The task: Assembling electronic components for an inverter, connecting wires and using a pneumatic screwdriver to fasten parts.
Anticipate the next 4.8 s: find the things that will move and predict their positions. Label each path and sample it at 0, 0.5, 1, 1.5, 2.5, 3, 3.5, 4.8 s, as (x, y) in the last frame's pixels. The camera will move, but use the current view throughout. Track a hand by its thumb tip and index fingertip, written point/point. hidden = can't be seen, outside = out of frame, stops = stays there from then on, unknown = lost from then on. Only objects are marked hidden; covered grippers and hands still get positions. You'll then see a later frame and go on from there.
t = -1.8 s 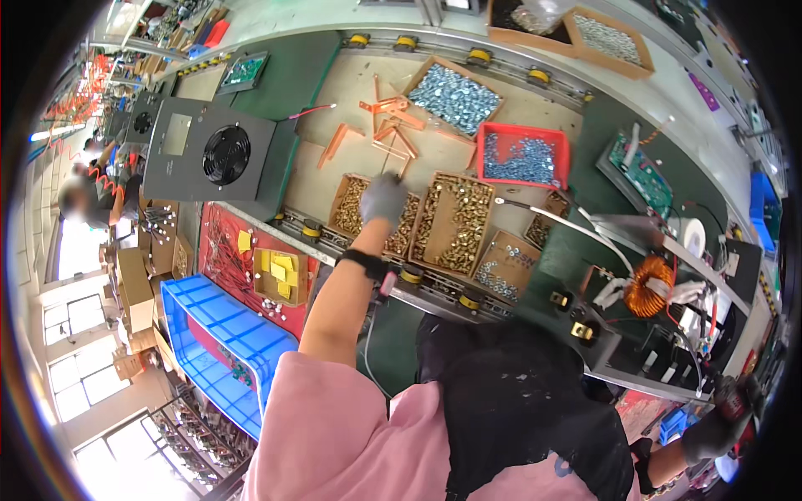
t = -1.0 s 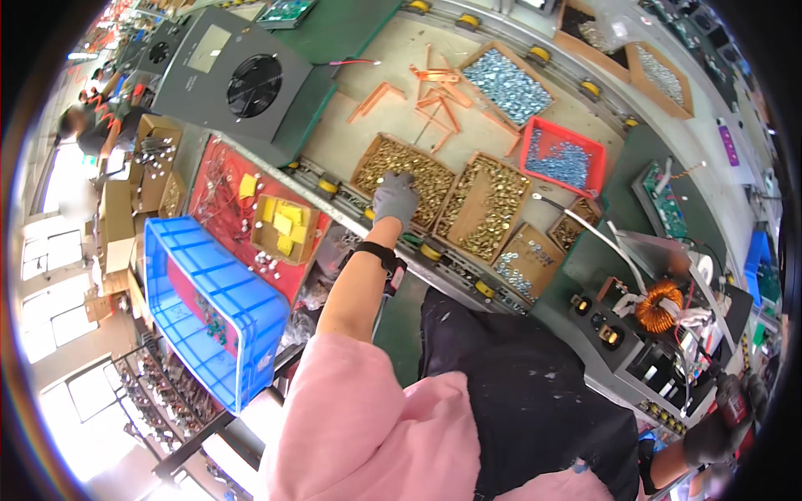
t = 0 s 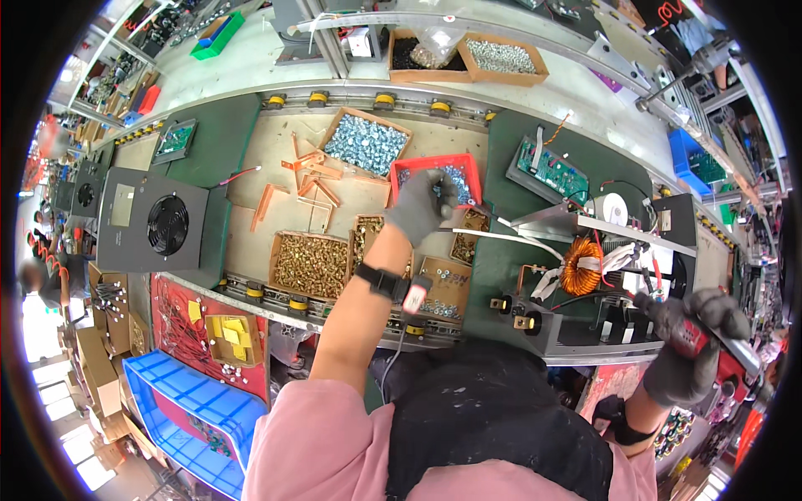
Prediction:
red pneumatic screwdriver: (702, 344) (691, 390) (644, 388) (621, 286) (745, 380) (747, 314) (730, 265) (747, 314)
yellow insulating plate: hidden hidden hidden hidden (698, 287) (677, 276) (677, 272) (697, 275)
left hand: (438, 169)/(444, 179) (568, 270)/(568, 305) (489, 324)/(519, 318) (242, 334)/(238, 336) (687, 264)/(679, 256) (654, 287)/(656, 262) (655, 284)/(657, 258) (684, 265)/(680, 272)
right hand: (712, 353)/(728, 305) (698, 409)/(737, 360) (684, 414)/(684, 363) (696, 303)/(654, 203) (748, 394)/(761, 374) (749, 310)/(755, 298) (717, 256)/(727, 243) (749, 317)/(758, 294)

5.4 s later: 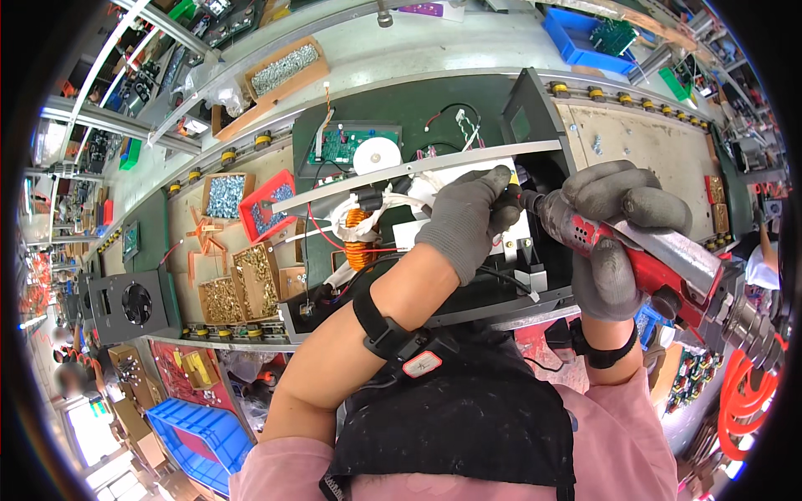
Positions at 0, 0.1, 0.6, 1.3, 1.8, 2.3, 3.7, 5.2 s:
red pneumatic screwdriver: (627, 250) (625, 254) (631, 256) (587, 241) (584, 206) (574, 177) (624, 231) (630, 235)
left hand: (501, 172)/(506, 183) (499, 172)/(505, 181) (496, 183)/(505, 195) (464, 222)/(467, 226) (474, 235)/(475, 242) (461, 221)/(472, 220) (485, 173)/(502, 235) (466, 195)/(481, 208)
right hand: (597, 247)/(638, 206) (592, 249)/(638, 211) (605, 241)/(652, 210) (547, 221)/(572, 198) (536, 188)/(553, 171) (522, 168)/(532, 157) (630, 235)/(646, 172) (649, 235)/(661, 180)

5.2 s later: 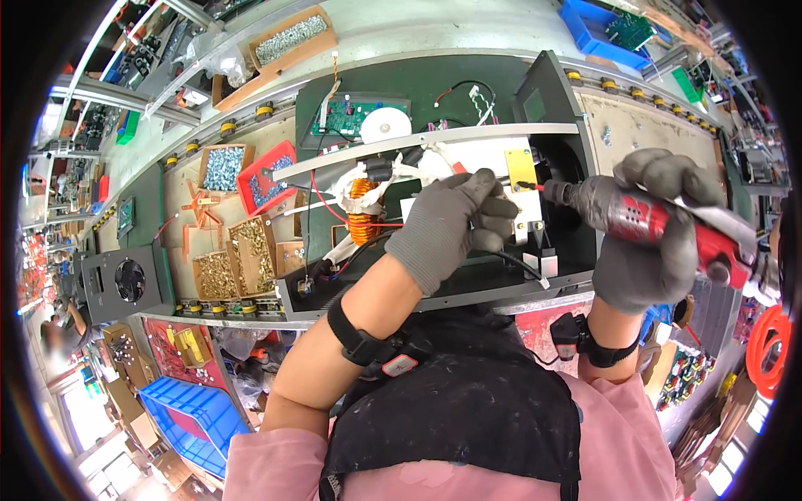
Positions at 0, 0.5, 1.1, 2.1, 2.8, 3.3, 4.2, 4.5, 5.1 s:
red pneumatic screwdriver: (658, 223) (647, 230) (638, 218) (585, 108) (615, 118) (612, 116) (634, 147) (618, 167) (600, 160)
left hand: (482, 170)/(495, 186) (489, 162)/(500, 205) (491, 165)/(504, 185) (487, 196)/(500, 183) (493, 211)/(495, 210) (493, 213)/(496, 210) (491, 221)/(495, 212) (488, 223)/(495, 211) (472, 206)/(475, 198)
right hand: (676, 225)/(690, 171) (667, 248)/(679, 173) (638, 232)/(660, 156) (536, 103)/(551, 79) (570, 106)/(582, 74) (573, 103)/(587, 79) (600, 125)/(612, 96) (591, 155)/(600, 122) (559, 163)/(572, 131)

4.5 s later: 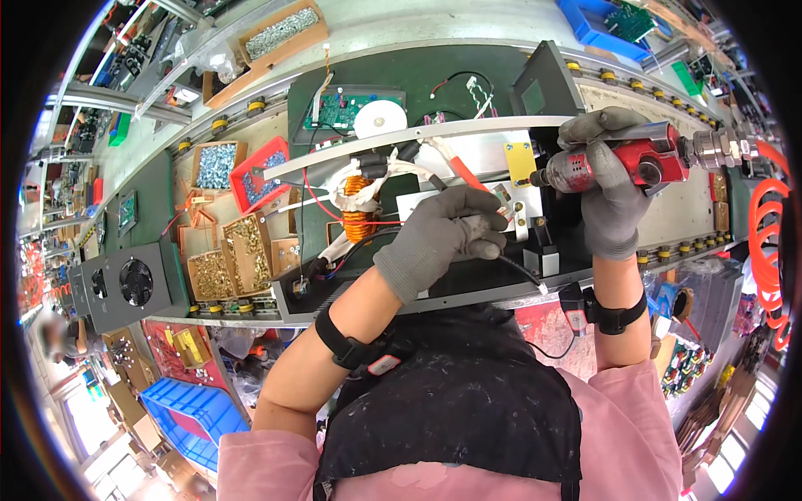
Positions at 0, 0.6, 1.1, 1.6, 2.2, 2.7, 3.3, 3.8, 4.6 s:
red pneumatic screwdriver: (624, 165) (606, 159) (652, 323) (566, 354) (533, 379) stops
inverter chassis with copper coil: (434, 215) (434, 215) (434, 215) (434, 215) (418, 221) (454, 212) (649, 211) (690, 201) (690, 201)
inverter chassis with fan panel: (128, 286) (128, 286) (128, 286) (128, 286) (128, 286) (128, 286) (128, 286) (165, 281) (276, 269)
green conveyor pallet: (416, 95) (416, 95) (416, 95) (416, 95) (371, 145) (411, 147) (605, 153) (642, 168) (642, 168)
green conveyor pallet: (145, 225) (145, 225) (145, 225) (145, 225) (145, 225) (145, 225) (145, 225) (145, 225) (312, 196)
left hand: (487, 220)/(494, 207) (471, 203)/(473, 194) (390, 177)/(385, 141) (453, 203)/(477, 175) (222, 152)/(235, 140) (223, 204)/(218, 193) (205, 287)/(191, 288) (220, 275)/(211, 277) (361, 293)/(338, 276)
right hand: (595, 151)/(605, 117) (562, 161)/(577, 127) (641, 310)/(654, 302) (555, 351)/(575, 351) (292, 297)/(280, 268) (352, 283)/(344, 262) (513, 271)/(531, 248) (595, 371)/(602, 367) (662, 338)/(679, 332)

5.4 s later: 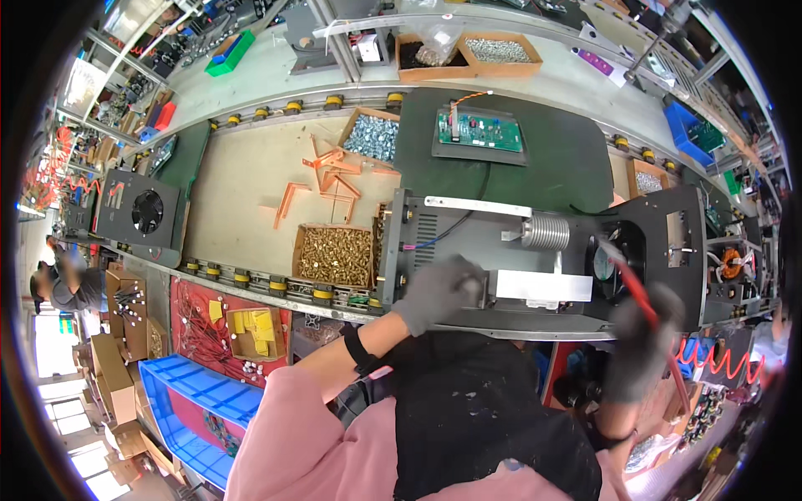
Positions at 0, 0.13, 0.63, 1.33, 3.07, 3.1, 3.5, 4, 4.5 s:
inverter chassis with fan panel: (539, 261) (507, 251) (487, 234) (518, 258) (604, 266) (597, 263) stops
green conveyor pallet: (514, 182) (501, 175) (491, 179) (500, 181) (578, 193) (575, 185) (563, 190) stops
thick red cable: (639, 298) (549, 245) (509, 231) (455, 275) hidden hidden hidden hidden hidden
left hand: (474, 294)/(477, 272) (425, 253)/(409, 219) (416, 257)/(392, 216) (415, 252)/(391, 214) (452, 243)/(431, 234) (447, 247)/(426, 240) (378, 210)/(370, 213) (323, 213)/(317, 214) (321, 205)/(315, 206)
right hand: (670, 315)/(659, 288) (554, 227)/(532, 229) (501, 212)/(489, 219) (457, 271)/(451, 258) (711, 372)/(714, 369) (711, 371)/(714, 368) (699, 412)/(701, 411) (672, 381)/(676, 372) (661, 348)/(666, 345)

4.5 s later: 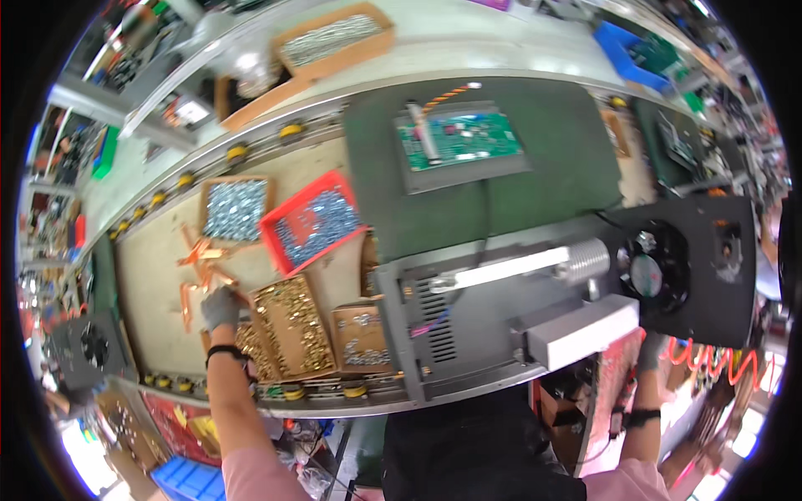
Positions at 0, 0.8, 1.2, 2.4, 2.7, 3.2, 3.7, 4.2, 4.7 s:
bent copper busbar: hidden hidden hidden (344, 274) (358, 276) (359, 280) (385, 276) (494, 249) (558, 252)
left hand: (232, 295)/(228, 297) (257, 308)/(247, 304) (269, 306)/(286, 299) (351, 290)/(335, 270) (366, 297)/(347, 272) (365, 300)/(350, 281) (393, 301)/(378, 273) (499, 268)/(477, 245) (532, 261)/(518, 242)
right hand: (649, 324)/(653, 318) (597, 319)/(603, 300) (611, 230)/(608, 219) (382, 315)/(385, 297) (375, 294)/(373, 279) (369, 289)/(367, 288) (386, 274)/(392, 268) (486, 263)/(480, 268) (528, 267)/(534, 244)

